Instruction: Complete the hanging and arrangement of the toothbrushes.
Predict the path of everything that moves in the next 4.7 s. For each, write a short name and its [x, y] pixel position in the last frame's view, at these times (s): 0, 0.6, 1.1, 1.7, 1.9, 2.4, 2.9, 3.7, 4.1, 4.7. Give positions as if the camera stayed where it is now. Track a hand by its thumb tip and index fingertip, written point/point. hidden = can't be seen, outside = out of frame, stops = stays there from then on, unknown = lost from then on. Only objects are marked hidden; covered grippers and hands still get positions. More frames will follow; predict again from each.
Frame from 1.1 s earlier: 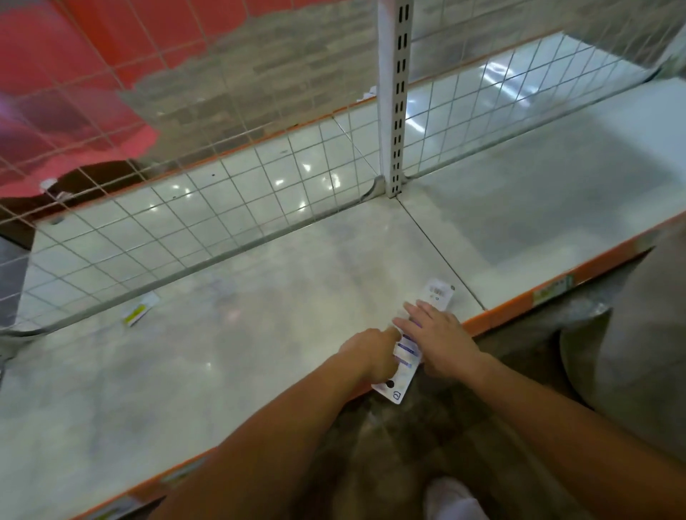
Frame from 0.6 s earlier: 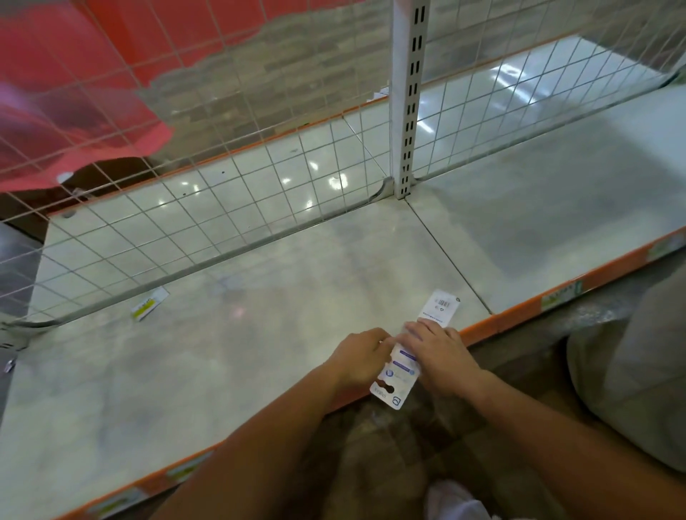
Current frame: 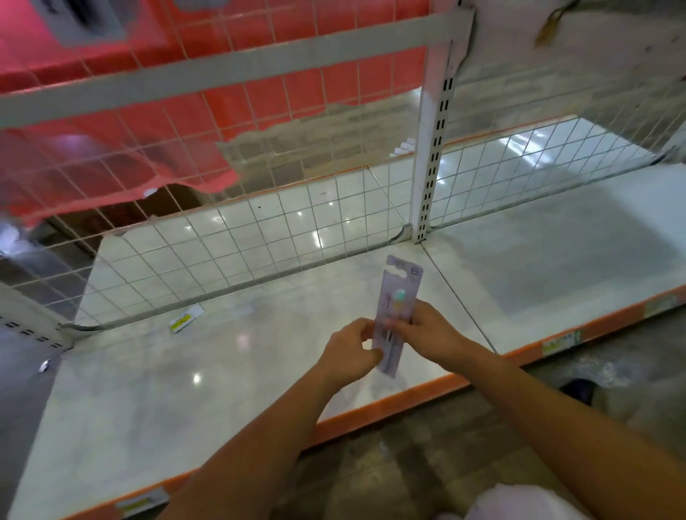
packaged toothbrush with green and yellow bristles: [394, 316] [367, 273] [339, 196] [344, 69] [356, 12] outside hidden outside outside outside
left hand: [385, 346]/[378, 323] [362, 263]/[369, 282] [331, 190]/[335, 197] [336, 83]/[331, 70] [349, 47]/[345, 25] outside unknown
right hand: [384, 317]/[378, 318] [375, 234]/[358, 238] [334, 174]/[325, 149] [372, 26]/[336, 0] outside outside unknown

